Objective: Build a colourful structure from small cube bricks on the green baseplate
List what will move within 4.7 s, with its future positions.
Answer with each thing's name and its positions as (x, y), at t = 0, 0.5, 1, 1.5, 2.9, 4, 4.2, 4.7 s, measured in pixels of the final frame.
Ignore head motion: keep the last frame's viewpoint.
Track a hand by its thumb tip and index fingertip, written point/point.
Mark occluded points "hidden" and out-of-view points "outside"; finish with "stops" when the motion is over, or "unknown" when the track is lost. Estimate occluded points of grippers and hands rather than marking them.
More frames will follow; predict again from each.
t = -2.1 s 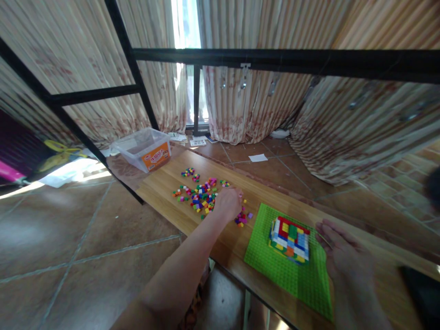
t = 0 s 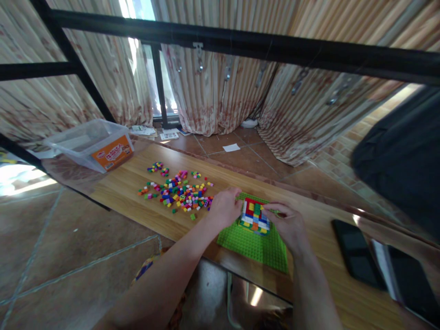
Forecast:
small yellow brick: hidden hidden hidden hidden hidden (277, 204) (269, 208) (263, 209)
left hand: (239, 201)/(241, 194) (244, 208)/(246, 204) (244, 210)/(248, 207) (243, 209)/(249, 208) (213, 189)/(219, 187) (241, 197)/(244, 195) (240, 203)/(242, 201) (244, 209)/(247, 208)
right hand: (263, 209)/(264, 207) (262, 209)/(264, 206) (261, 210)/(264, 204) (262, 209)/(264, 203) (274, 202)/(274, 202) (277, 204)/(276, 204) (269, 210)/(268, 209) (264, 209)/(264, 209)

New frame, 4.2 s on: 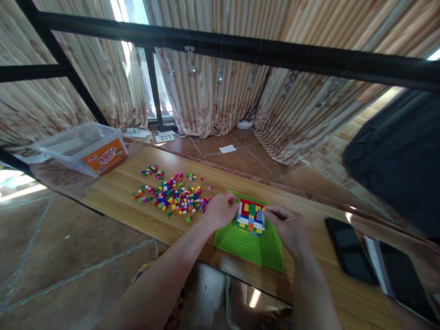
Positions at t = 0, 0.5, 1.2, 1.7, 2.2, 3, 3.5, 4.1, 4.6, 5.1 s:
left hand: (236, 205)/(238, 202) (239, 211)/(243, 209) (239, 211)/(242, 209) (239, 212)/(243, 210) (217, 202)/(221, 201) (186, 198)/(193, 198) (182, 194)/(188, 192) (195, 191)/(191, 190) (190, 192)/(194, 188) (192, 188)/(197, 184)
right hand: (264, 211)/(263, 210) (259, 210)/(259, 210) (261, 208)/(264, 207) (260, 208)/(264, 207) (272, 206)/(274, 206) (271, 205)/(272, 205) (270, 206)/(270, 206) stops

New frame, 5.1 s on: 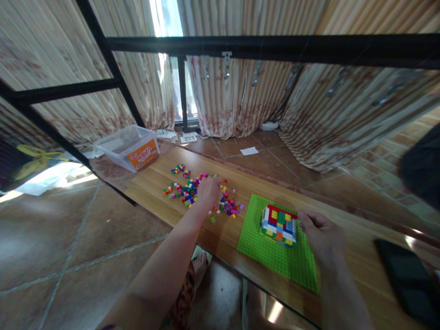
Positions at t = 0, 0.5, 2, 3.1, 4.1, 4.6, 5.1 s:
left hand: (217, 188)/(221, 184) (219, 186)/(221, 189) (261, 202)/(266, 202) (274, 210)/(286, 195) (274, 210)/(282, 191) (257, 197)/(262, 186) (231, 219)/(231, 216)
right hand: (301, 213)/(298, 214) (301, 213)/(298, 214) (301, 212)/(295, 213) (300, 213)/(292, 214) (279, 208)/(281, 200) (290, 205)/(292, 201) (297, 205)/(298, 202)

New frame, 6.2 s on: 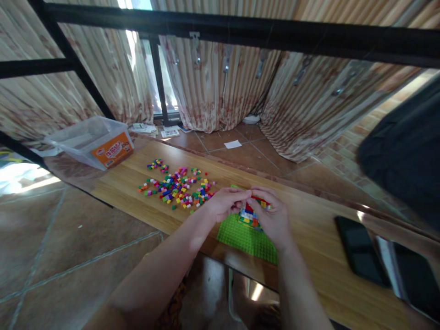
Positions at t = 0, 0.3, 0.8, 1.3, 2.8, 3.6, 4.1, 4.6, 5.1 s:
small yellow brick: hidden hidden hidden hidden hidden hidden (232, 182) (247, 194) (258, 197)
left hand: (255, 194)/(247, 200) (254, 191)/(247, 200) (248, 198)/(252, 203) (247, 202)/(253, 207) (208, 182)/(211, 184) (212, 182)/(207, 183) (230, 184)/(232, 184) (249, 197)/(249, 193) (243, 199)/(248, 201)

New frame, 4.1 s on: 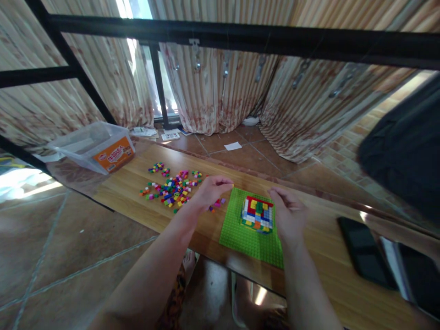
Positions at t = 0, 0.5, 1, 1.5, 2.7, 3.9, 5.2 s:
small yellow brick: (232, 184) (248, 196) (260, 199) (255, 203) hidden hidden hidden
left hand: (231, 186)/(233, 186) (250, 199)/(250, 195) (245, 201)/(249, 203) (246, 207)/(254, 208) (246, 207)/(255, 209) (197, 190)/(203, 188) (233, 200)/(241, 190)
right hand: (272, 192)/(270, 189) (249, 200)/(246, 196) (263, 200)/(261, 198) (257, 205)/(256, 203) (256, 202)/(256, 198) (270, 197)/(270, 196) (244, 200)/(242, 195)

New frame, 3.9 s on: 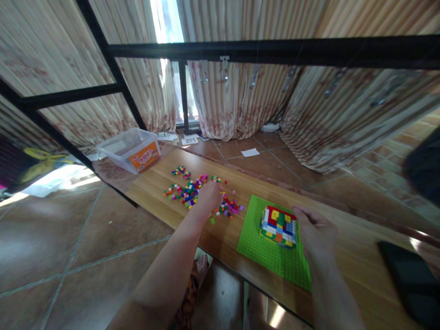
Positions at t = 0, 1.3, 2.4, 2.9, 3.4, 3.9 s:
small yellow brick: hidden (258, 204) (295, 209) (277, 209) (267, 213) (271, 212)
left hand: (216, 194)/(221, 192) (254, 208)/(262, 198) (233, 203)/(238, 203) (253, 199)/(255, 205) (274, 215)/(273, 215) (276, 212)/(272, 212)
right hand: (294, 209)/(293, 207) (266, 209)/(263, 203) (296, 206)/(294, 206) (280, 212)/(276, 210) (267, 219)/(266, 210) (272, 215)/(271, 213)

